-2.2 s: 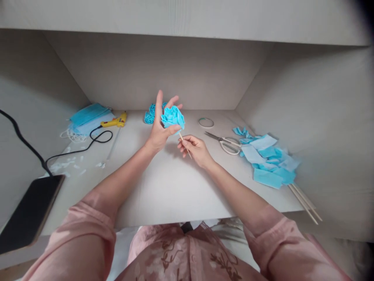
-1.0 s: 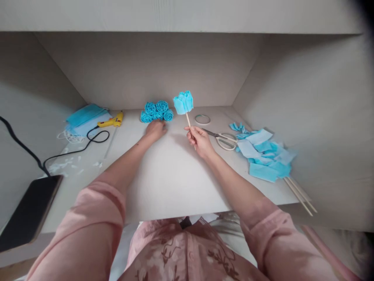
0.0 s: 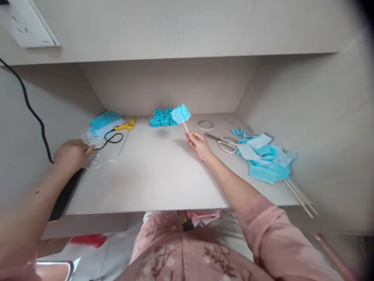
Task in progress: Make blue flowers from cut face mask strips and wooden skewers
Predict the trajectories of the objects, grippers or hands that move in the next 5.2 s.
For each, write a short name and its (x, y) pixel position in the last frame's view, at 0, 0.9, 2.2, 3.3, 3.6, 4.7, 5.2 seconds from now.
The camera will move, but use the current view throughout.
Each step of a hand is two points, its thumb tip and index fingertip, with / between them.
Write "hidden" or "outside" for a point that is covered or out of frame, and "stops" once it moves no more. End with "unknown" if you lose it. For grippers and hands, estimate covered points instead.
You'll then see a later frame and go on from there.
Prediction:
blue mask flower on a wooden skewer: (181, 115) (188, 115) (179, 122) (196, 109) (194, 108) (176, 119) (173, 123)
left hand: (96, 147)/(89, 155) (169, 130)/(163, 108) (187, 135)/(174, 101) (188, 133)/(185, 139) (177, 136)/(171, 140) (111, 145)/(102, 127) (183, 139)/(165, 100)

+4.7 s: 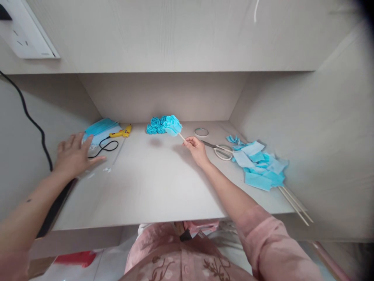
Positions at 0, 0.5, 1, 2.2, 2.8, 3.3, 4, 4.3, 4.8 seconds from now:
blue mask flower on a wooden skewer: (173, 126) (170, 131) (171, 130) (186, 125) (183, 128) (189, 124) (190, 128) (185, 133) (186, 134)
left hand: (106, 153)/(97, 134) (180, 147)/(162, 109) (181, 130)/(168, 108) (86, 152)/(85, 146) (170, 139)/(165, 144) (158, 135)/(154, 141) (88, 154)/(90, 152) (125, 148)/(124, 144) (171, 137)/(174, 136)
right hand: (184, 142)/(185, 142) (180, 144)/(181, 146) (179, 147)/(178, 145) (184, 142)/(183, 141) stops

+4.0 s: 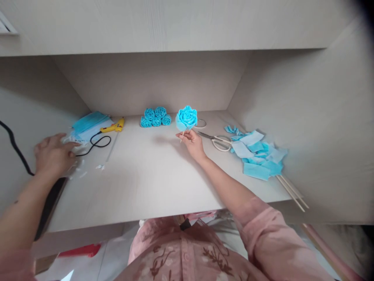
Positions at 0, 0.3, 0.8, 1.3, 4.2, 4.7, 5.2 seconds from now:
blue mask flower on a wooden skewer: (186, 119) (182, 125) (182, 126) (185, 121) hidden (178, 137) (179, 137)
left hand: (78, 152)/(80, 150) (117, 144)/(116, 140) (166, 130)/(170, 128) (121, 127)/(120, 120) unknown
right hand: (179, 135)/(181, 135) (178, 137)/(179, 137) (179, 137)/(179, 136) (180, 136)/(182, 136) (172, 150)/(176, 121) (173, 149)/(175, 126) (174, 145)/(176, 129)

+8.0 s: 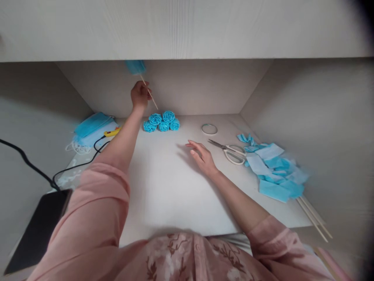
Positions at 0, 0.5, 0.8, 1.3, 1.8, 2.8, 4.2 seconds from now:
blue mask flower on a wooden skewer: (137, 69) (160, 87) stops
left hand: (149, 83)/(149, 85) (160, 102)/(161, 104) (160, 103)/(161, 105) (161, 106)/(162, 106) (150, 106)/(151, 103) (158, 123)/(154, 112) (152, 125)/(145, 113)
right hand: (191, 151)/(187, 141) (191, 151)/(187, 143) (191, 150)/(187, 142) (191, 150)/(188, 142) (191, 149)/(188, 142) (166, 120)/(171, 106) (173, 129)/(177, 109)

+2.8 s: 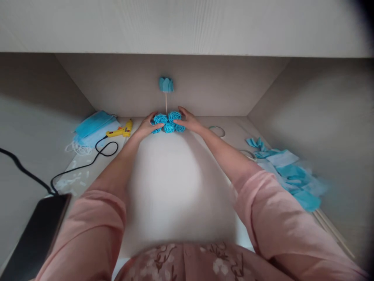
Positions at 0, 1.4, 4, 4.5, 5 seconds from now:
left hand: (164, 124)/(159, 111) (157, 126)/(149, 113) unknown
right hand: (172, 121)/(177, 106) (179, 131)/(183, 109) (200, 270)/(196, 257) (195, 176)/(193, 180) (195, 175)/(194, 180)

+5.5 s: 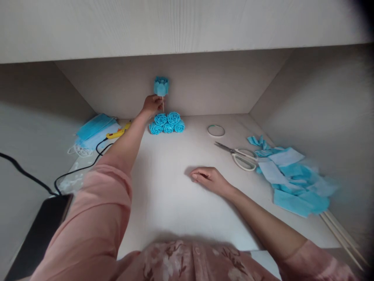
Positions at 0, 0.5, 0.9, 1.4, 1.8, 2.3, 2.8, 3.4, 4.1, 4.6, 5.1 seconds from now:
blue mask flower on a wooden skewer: (161, 87) (167, 94) (164, 96) (168, 107) (162, 96) (164, 87) (165, 87) (192, 111) (188, 99) (184, 88) (160, 80)
left hand: (162, 99)/(164, 101) (166, 102)/(166, 107) (166, 105)/(166, 108) (171, 113)/(168, 113) (167, 105)/(166, 105) (164, 100)/(167, 102) (166, 101)/(167, 102) (174, 101)/(175, 100) (169, 98)/(171, 99) (176, 96)/(176, 98) (162, 90)/(165, 91)

